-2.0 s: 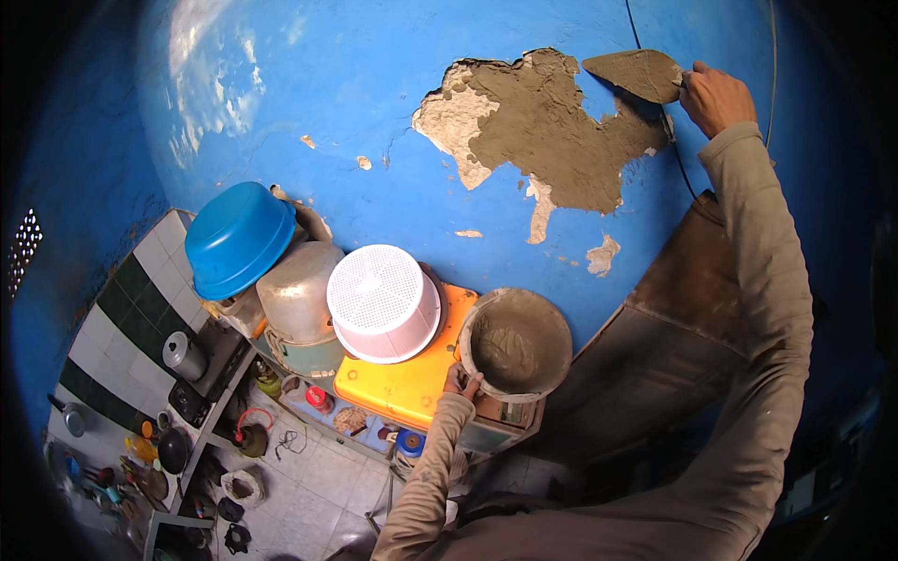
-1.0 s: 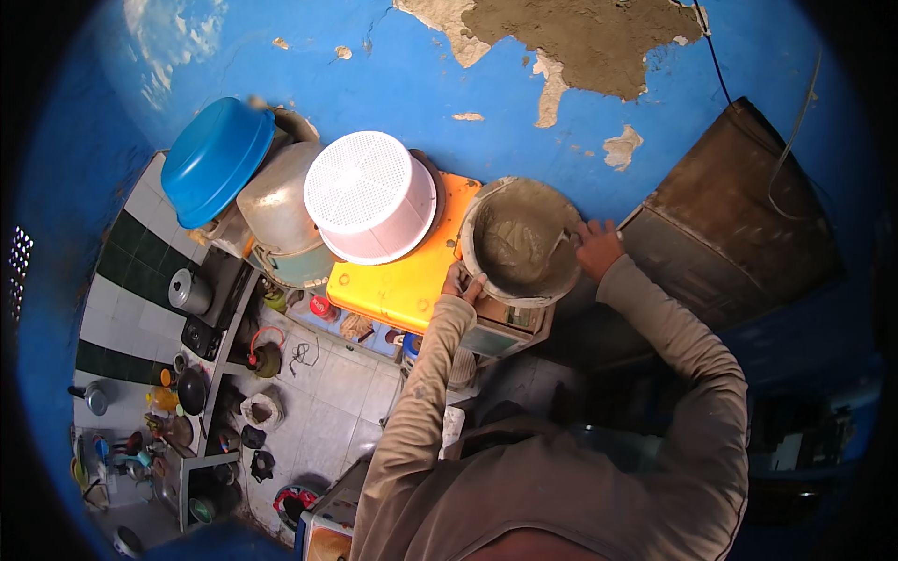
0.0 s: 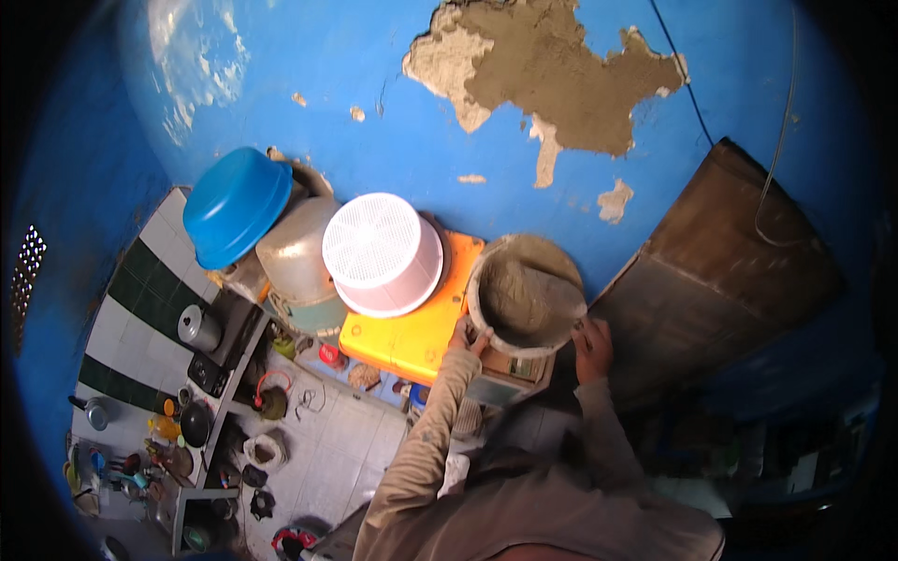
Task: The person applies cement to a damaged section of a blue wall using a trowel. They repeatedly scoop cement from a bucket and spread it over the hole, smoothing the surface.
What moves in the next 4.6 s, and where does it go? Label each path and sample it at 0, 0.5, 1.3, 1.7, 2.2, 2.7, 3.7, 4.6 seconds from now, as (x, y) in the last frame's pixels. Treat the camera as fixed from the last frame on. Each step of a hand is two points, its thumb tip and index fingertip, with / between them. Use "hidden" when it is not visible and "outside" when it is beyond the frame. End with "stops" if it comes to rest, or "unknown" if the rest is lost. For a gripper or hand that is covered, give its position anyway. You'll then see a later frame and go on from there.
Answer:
pointed cement trowel: (554, 297) (623, 102) (611, 16) outside outside (559, 256) (534, 316) (534, 316)
right hand: (578, 338)/(584, 323) (660, 174)/(658, 162) (660, 31)/(672, 38) (628, 9)/(641, 13) (657, 22)/(667, 21) (607, 255)/(613, 247) (529, 23)/(509, 1) outside

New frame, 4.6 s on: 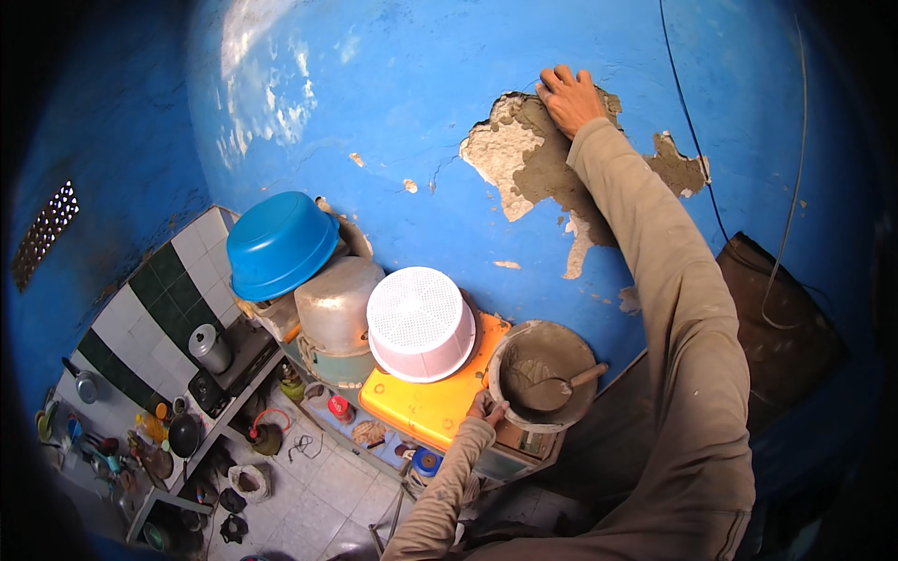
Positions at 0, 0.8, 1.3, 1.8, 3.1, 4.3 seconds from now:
pointed cement trowel: (550, 393) (550, 393) (550, 393) (550, 393) (568, 374) (560, 388)
right hand: (555, 94)/(543, 86) (553, 95)/(547, 89) (600, 321)/(602, 317) (615, 354)/(611, 348) (604, 386)/(599, 374) (577, 426)/(582, 415)

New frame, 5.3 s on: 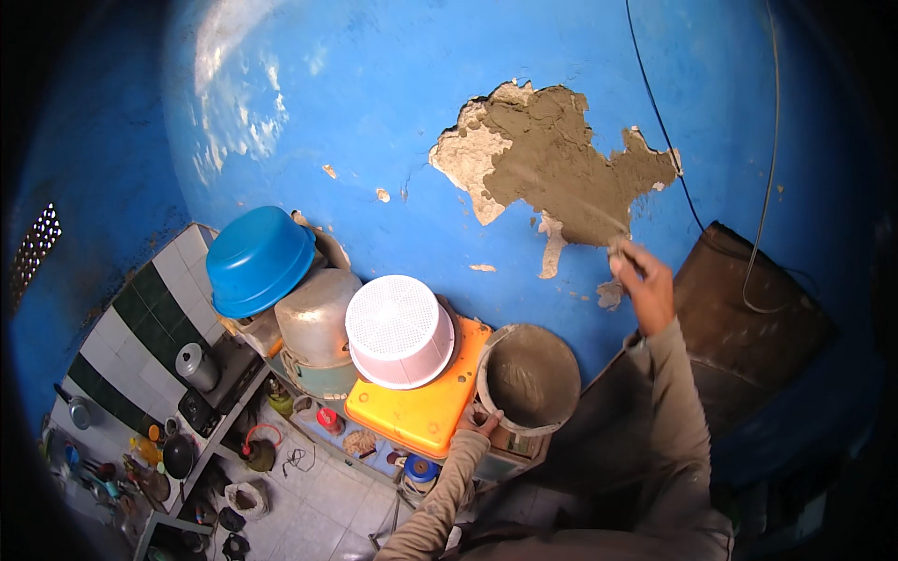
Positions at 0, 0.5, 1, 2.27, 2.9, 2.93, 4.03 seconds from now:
pointed cement trowel: (586, 206) (551, 125) (562, 128) (541, 128) (559, 108) stops
right hand: (615, 264)/(612, 249) (584, 147)/(589, 167) (594, 159)/(601, 171) (583, 157)/(592, 158) (592, 119)/(601, 126) (592, 118)/(602, 125) (598, 124)/(608, 129)

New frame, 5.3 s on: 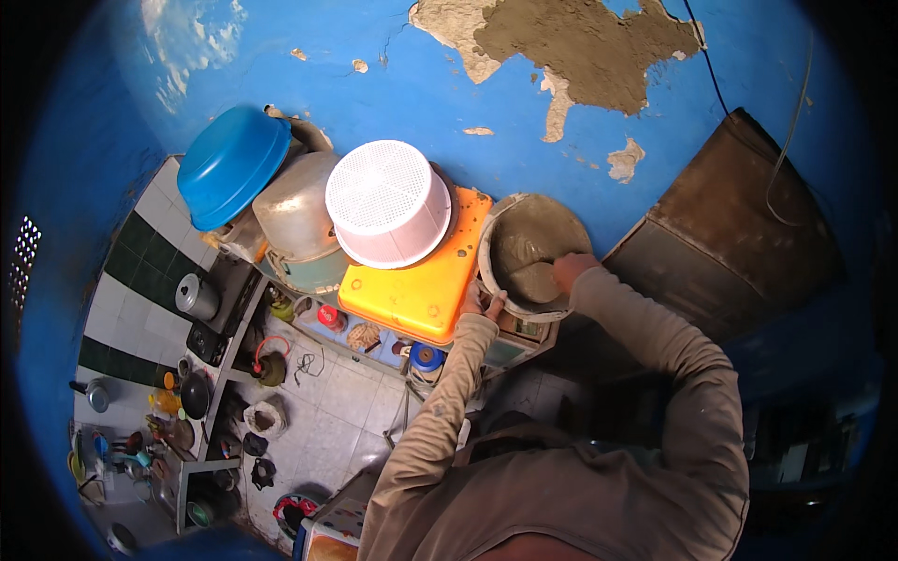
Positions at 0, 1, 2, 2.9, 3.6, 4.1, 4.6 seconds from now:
pointed cement trowel: (535, 282) (585, 150) (647, 64) outside (529, 0) outside outside
right hand: (561, 276)/(565, 277) (639, 193)/(637, 191) (686, 107)/(671, 115) (567, 36)/(568, 43) (531, 35)/(533, 49) (512, 22)/(517, 33) (531, 23)/(533, 34)

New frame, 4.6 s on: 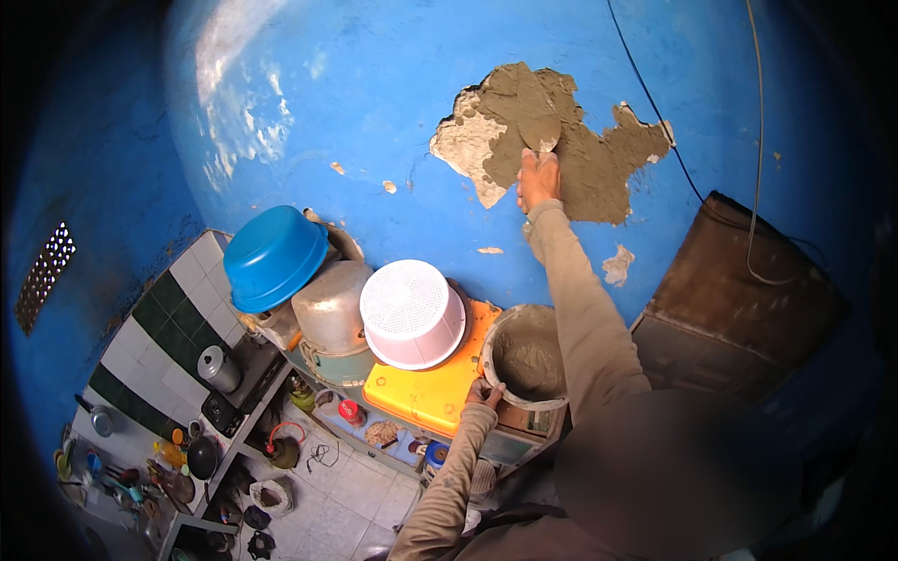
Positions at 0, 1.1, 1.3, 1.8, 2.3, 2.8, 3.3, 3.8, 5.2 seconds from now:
pointed cement trowel: (537, 116) (545, 127) (549, 139) (524, 114) (570, 132) (535, 106) (533, 122) (580, 145) (597, 206)
right hand: (527, 152)/(529, 161) (547, 165)/(539, 176) (546, 173)/(547, 182) (532, 151)/(543, 155) (576, 170)/(581, 174) (543, 141)/(555, 145) (544, 158)/(556, 162) (581, 177)/(585, 187) (601, 240)/(605, 244)

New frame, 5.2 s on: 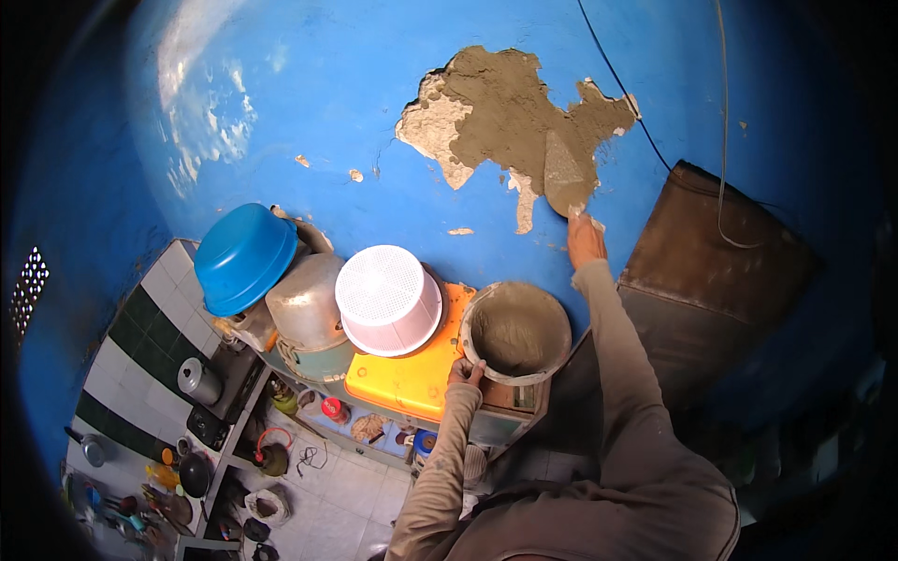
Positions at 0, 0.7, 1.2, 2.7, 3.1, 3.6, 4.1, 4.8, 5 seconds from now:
pointed cement trowel: (565, 181) (573, 87) (560, 140) (524, 141) (568, 230) (551, 334) (616, 380) (544, 434) (539, 437)
round cement bucket: (516, 332) (520, 333) (518, 332) (516, 333) (516, 332) (519, 333) (534, 375) (498, 441) (495, 439)
left hand: (482, 363)/(474, 369) (485, 364)/(476, 371) (485, 363)/(476, 370) (482, 366)/(475, 371) (484, 362)/(475, 369) (485, 364)/(480, 360) (493, 425)/(486, 411) (446, 490)/(442, 475) (442, 487)/(437, 473)
right hand: (572, 213)/(576, 218) (597, 108)/(609, 106) (596, 156)/(609, 148) (549, 166)/(563, 167) (597, 244)/(608, 240) (576, 357)/(583, 351) (624, 391)/(609, 392) (574, 455)/(578, 448) (569, 454)/(571, 446)

